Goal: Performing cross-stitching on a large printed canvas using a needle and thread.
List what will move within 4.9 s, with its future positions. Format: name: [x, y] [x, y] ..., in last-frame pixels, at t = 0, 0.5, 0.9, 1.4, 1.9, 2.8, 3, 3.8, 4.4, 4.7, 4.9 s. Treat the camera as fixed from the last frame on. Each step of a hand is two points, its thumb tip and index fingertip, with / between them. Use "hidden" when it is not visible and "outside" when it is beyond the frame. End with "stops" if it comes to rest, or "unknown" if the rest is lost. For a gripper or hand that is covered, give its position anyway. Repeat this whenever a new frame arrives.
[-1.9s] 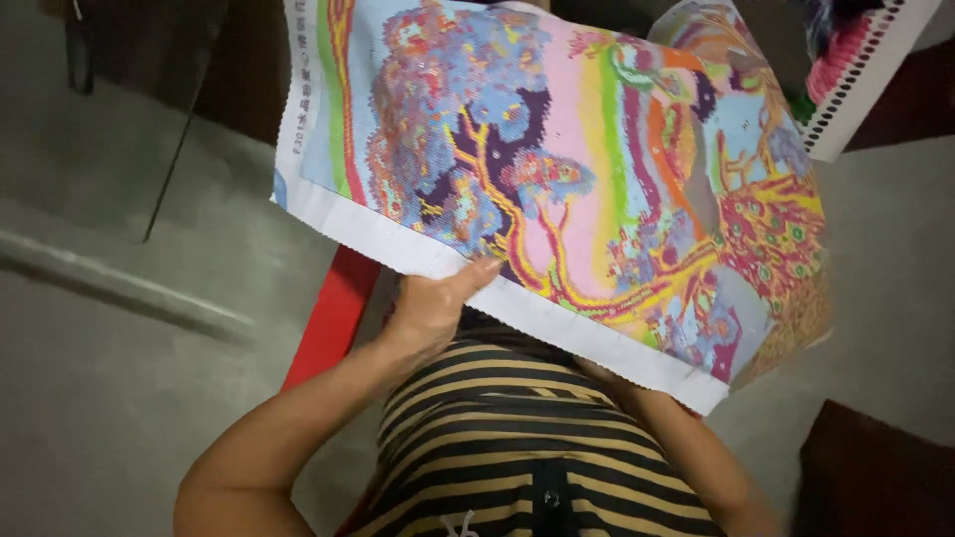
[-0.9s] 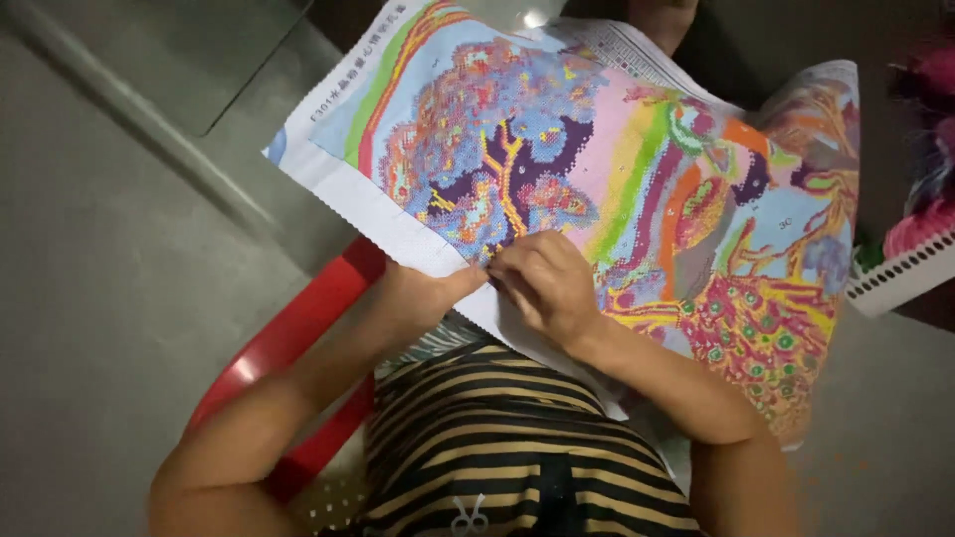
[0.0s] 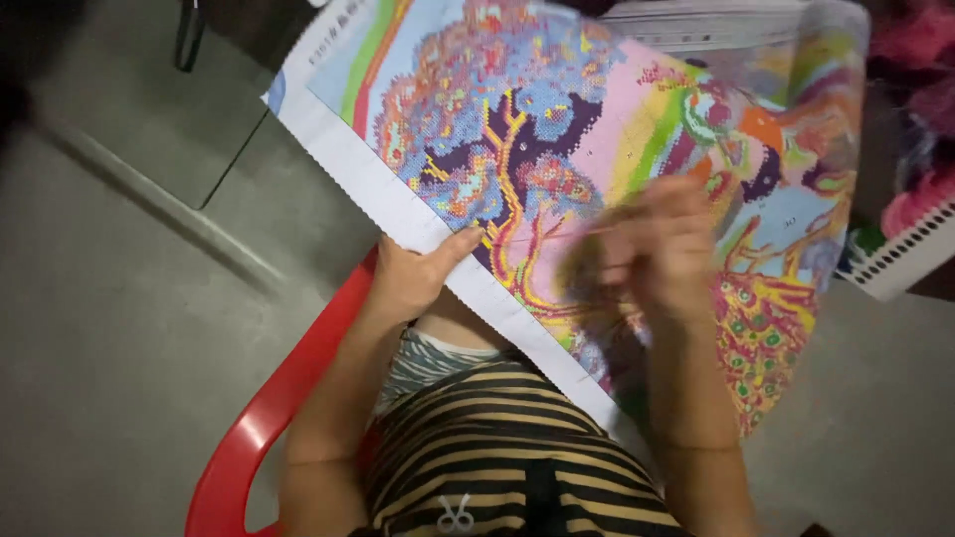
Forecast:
colorful printed cross-stitch canvas: [619, 179] [614, 182] [628, 186] [644, 192] [645, 197] [630, 201] [630, 201] [627, 189] stops
needle with pink thread: [597, 231] [873, 207] [884, 201] outside [519, 244] [508, 265] [502, 263] [506, 246] stops
left hand: [476, 233]/[453, 192] [464, 234]/[449, 189] [483, 252]/[474, 204] [511, 237]/[499, 178] [488, 246]/[494, 223] [485, 255]/[497, 231] [481, 242]/[486, 213] [486, 238]/[489, 214] [483, 243]/[486, 216] [488, 249]/[484, 226] [492, 240]/[493, 225]
right hand: [667, 215]/[665, 210] [910, 188]/[952, 155] outside outside [549, 266]/[554, 239] [502, 284]/[510, 272] [502, 275]/[502, 268] [520, 258]/[509, 250] stops

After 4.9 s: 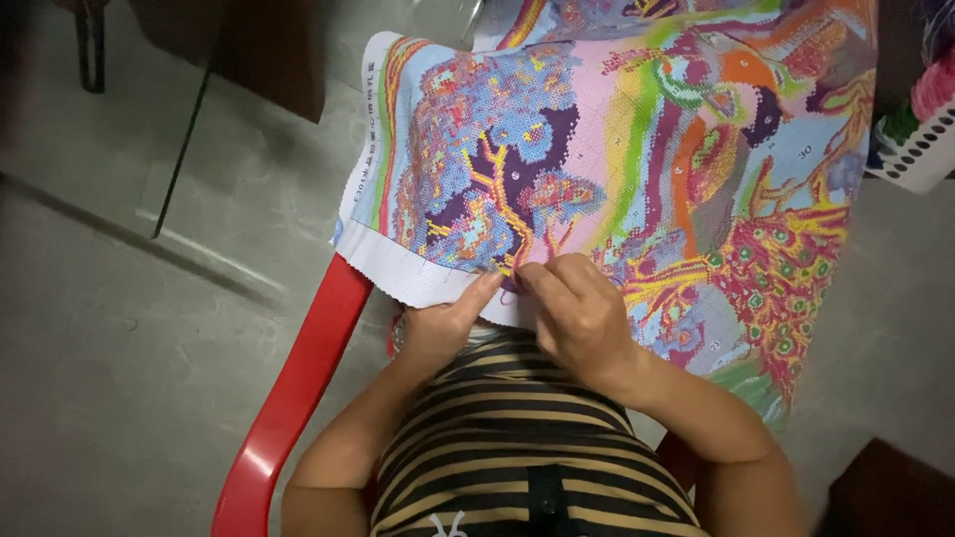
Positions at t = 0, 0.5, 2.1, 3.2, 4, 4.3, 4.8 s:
needle with pink thread: [515, 270] [519, 274] [502, 270] hidden [530, 299] [529, 263] [521, 265]
left hand: [503, 271]/[500, 256] [500, 273]/[507, 253] [511, 285]/[496, 261] [500, 294]/[487, 267] [479, 289]/[483, 255] [486, 287]/[487, 259] [490, 295]/[491, 270]
right hand: [540, 283]/[524, 277] [527, 275]/[522, 273] [516, 295]/[501, 277] [916, 298]/[945, 284] [537, 325]/[522, 309] [546, 284]/[532, 268] [546, 284]/[523, 273]

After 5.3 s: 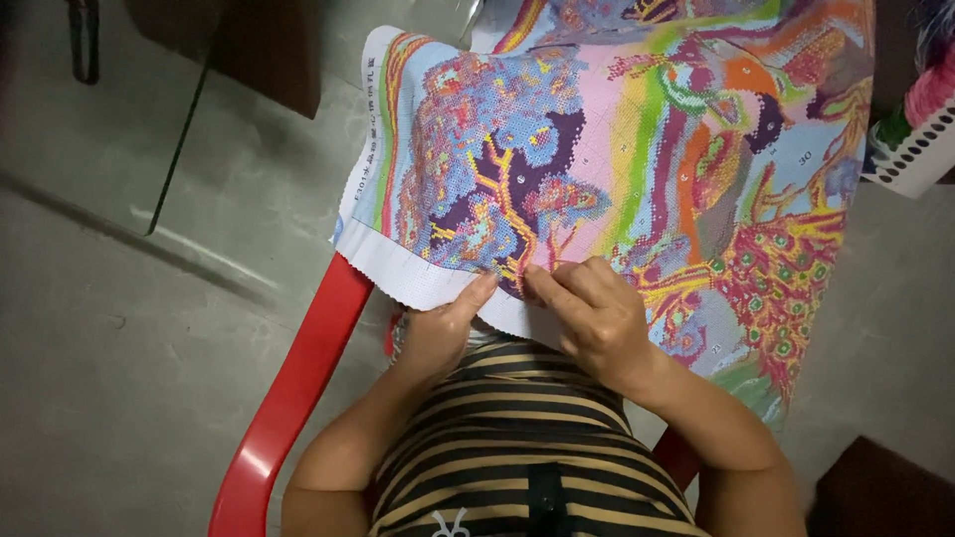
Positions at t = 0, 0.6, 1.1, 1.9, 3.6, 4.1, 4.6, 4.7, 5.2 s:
needle with pink thread: [524, 268] [521, 268] [522, 274] [525, 274] hidden [582, 275] [529, 292] [522, 285] [514, 270]
left hand: [495, 301]/[490, 269] [499, 286]/[502, 259] [506, 280]/[509, 253] [497, 278]/[516, 254] [486, 295]/[501, 271] [491, 282]/[495, 272] [490, 289]/[496, 263] [490, 284]/[492, 262] [504, 283]/[493, 258]

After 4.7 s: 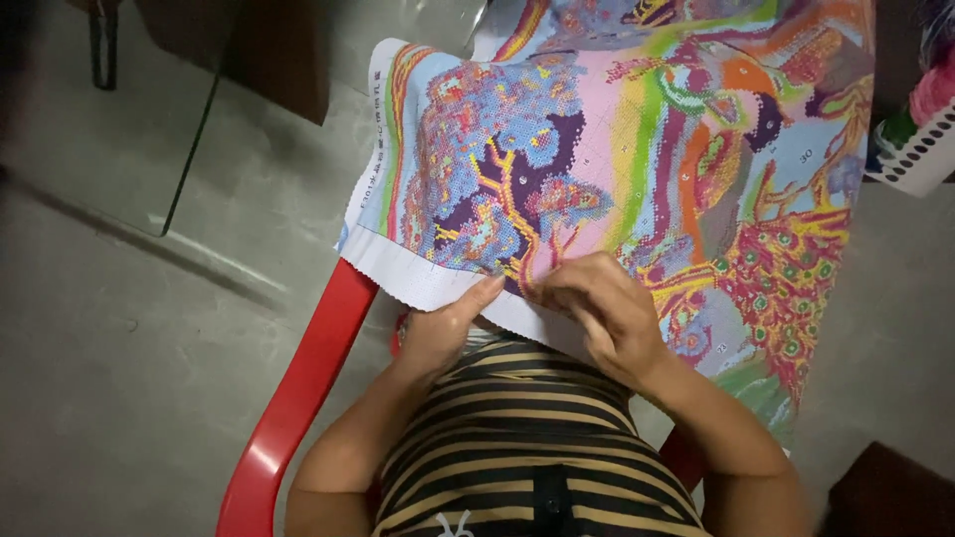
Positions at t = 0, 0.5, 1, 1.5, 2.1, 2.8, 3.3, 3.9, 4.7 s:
left hand: [499, 284]/[501, 263] [513, 283]/[502, 259] [516, 289]/[487, 235] [500, 286]/[505, 235] [502, 282]/[487, 226] [517, 304]/[511, 250] [488, 298]/[502, 279] [506, 284]/[501, 251] [519, 295]/[516, 262]
right hand: [561, 294]/[542, 283] [545, 289]/[528, 278] [556, 294]/[538, 282] [552, 304]/[534, 289] [543, 286]/[527, 279] [548, 289]/[528, 279] [540, 277]/[527, 275] [533, 280]/[525, 281] [546, 289]/[526, 287]

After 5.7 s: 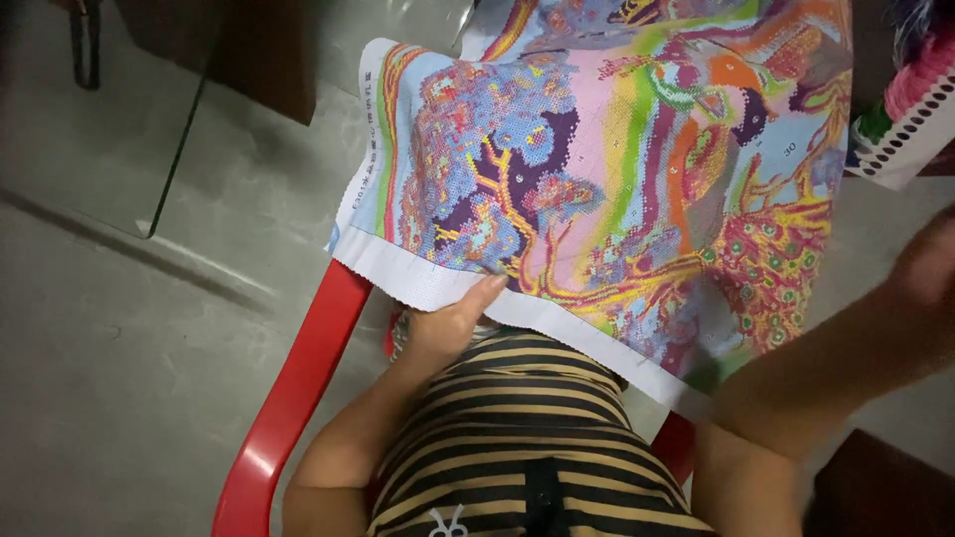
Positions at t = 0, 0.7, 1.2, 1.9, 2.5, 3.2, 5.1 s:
needle with pink thread: hidden [532, 288] [522, 270] [522, 267] [518, 264] [517, 264] [527, 306]
left hand: [509, 282]/[496, 261] [509, 277]/[504, 251] [508, 272]/[498, 227] [495, 270]/[498, 226] [515, 276]/[493, 226] [509, 282]/[493, 232] [524, 289]/[504, 269]

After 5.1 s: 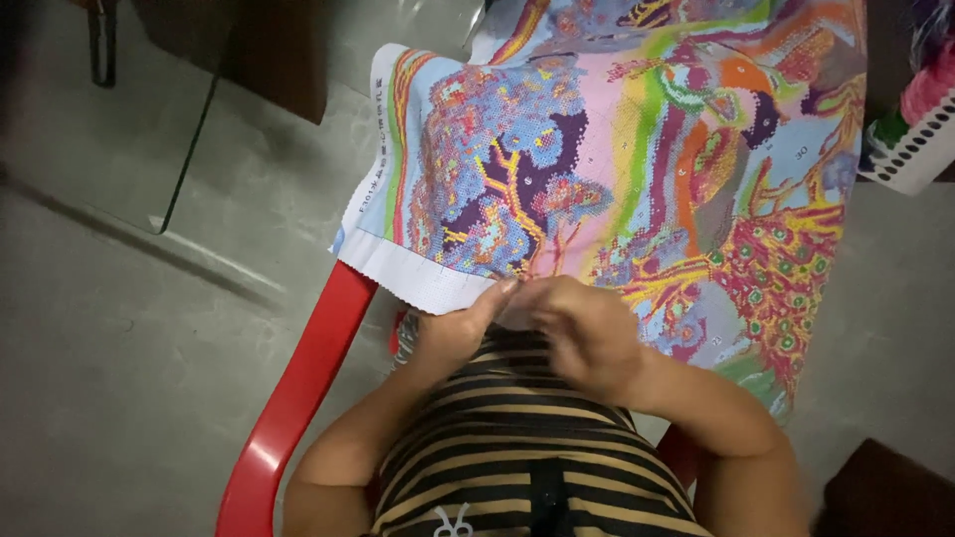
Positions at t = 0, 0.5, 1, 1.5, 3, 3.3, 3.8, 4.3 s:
needle with pink thread: [531, 310] [536, 300] [540, 293] [534, 258] [526, 273] stops
left hand: [529, 293]/[510, 273] [522, 296]/[516, 266] [508, 288]/[515, 259] [504, 282]/[513, 250] [507, 279]/[516, 248] [501, 273]/[510, 242] [507, 280]/[510, 246] [502, 291]/[505, 261]
right hand: [557, 307]/[542, 302] [694, 362]/[680, 328] [545, 311]/[512, 289] [548, 280]/[541, 260] [542, 282]/[526, 274] [552, 281]/[528, 277] [552, 288]/[526, 275] [531, 273]/[527, 272]

